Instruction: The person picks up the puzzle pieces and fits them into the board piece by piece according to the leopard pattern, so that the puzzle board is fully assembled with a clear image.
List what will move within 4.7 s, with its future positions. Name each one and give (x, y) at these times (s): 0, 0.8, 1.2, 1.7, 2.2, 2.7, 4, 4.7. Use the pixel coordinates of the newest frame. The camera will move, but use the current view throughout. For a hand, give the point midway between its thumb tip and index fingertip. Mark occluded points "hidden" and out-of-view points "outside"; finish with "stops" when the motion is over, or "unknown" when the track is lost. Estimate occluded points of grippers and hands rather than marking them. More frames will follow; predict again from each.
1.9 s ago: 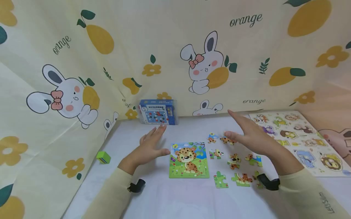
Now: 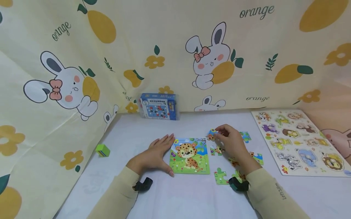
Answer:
sky puzzle piece with sun and leopard ear: (213, 135) (189, 146) (183, 146) (178, 144) stops
right hand: (218, 132) (194, 142) (190, 149) (190, 153) (184, 153) (193, 144) (236, 131) (237, 133)

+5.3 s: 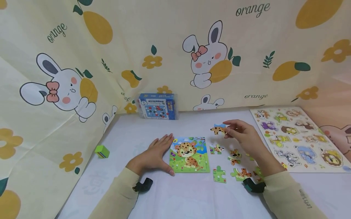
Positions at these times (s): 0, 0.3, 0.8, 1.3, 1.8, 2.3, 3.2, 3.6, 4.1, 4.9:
leopard forehead puzzle piece: (219, 130) (211, 133) (195, 138) (188, 143) stops
blue corner puzzle piece with tree: (242, 135) (242, 135) (242, 135) (242, 135) (242, 135) (242, 135) (242, 135) (242, 135) (243, 135) (230, 133)
right hand: (228, 126) (219, 130) (203, 135) (193, 139) (193, 139) (203, 130) (247, 115) (244, 130) (245, 134) (236, 128)

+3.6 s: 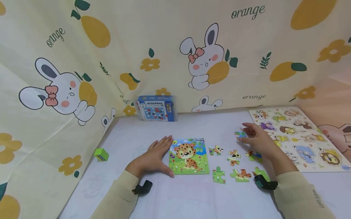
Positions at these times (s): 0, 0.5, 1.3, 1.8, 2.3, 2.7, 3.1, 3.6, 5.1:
blue corner puzzle piece with tree: (241, 136) (242, 135) (229, 133) (210, 140) (199, 145) stops
right hand: (243, 131) (244, 134) (235, 129) (216, 136) (204, 141) (204, 139) (205, 134) (219, 131) (221, 143)

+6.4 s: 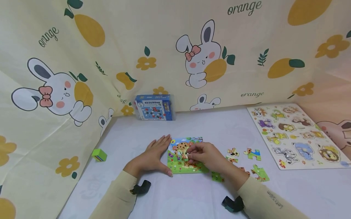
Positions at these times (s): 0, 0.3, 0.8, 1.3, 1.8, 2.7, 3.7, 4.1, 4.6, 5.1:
green puzzle piece with leopard cheek: (183, 156) (177, 154) stops
leopard face puzzle piece: (233, 155) (233, 155) (233, 155) (233, 155) (233, 155) (233, 155) (232, 153) (230, 153) (214, 155) (189, 155)
right hand: (191, 154) (186, 152) (184, 153) (183, 153) (191, 151) (238, 137) (231, 153) (229, 148) (215, 150) (196, 150)

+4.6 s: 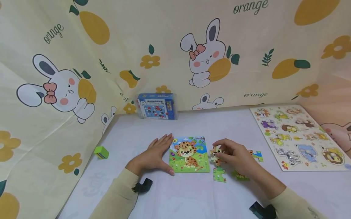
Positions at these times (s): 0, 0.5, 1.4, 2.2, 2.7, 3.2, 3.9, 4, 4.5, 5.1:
leopard face puzzle piece: (217, 155) (191, 155) (187, 151) (189, 154) stops
right hand: (217, 150) (199, 149) (193, 144) (218, 138) (247, 138) (252, 146) (252, 155) stops

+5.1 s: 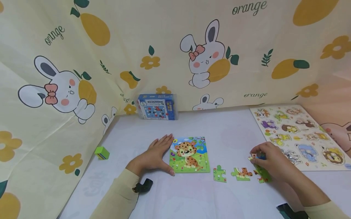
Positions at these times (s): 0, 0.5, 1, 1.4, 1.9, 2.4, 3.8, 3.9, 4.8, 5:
green and blue puzzle piece with spotted tab: (257, 156) (252, 153) (236, 156) (222, 156) (205, 153) (200, 153) stops
right hand: (254, 156) (249, 150) (239, 151) (228, 152) (212, 151) (203, 150) (197, 163) (197, 163) (227, 151) (221, 163)

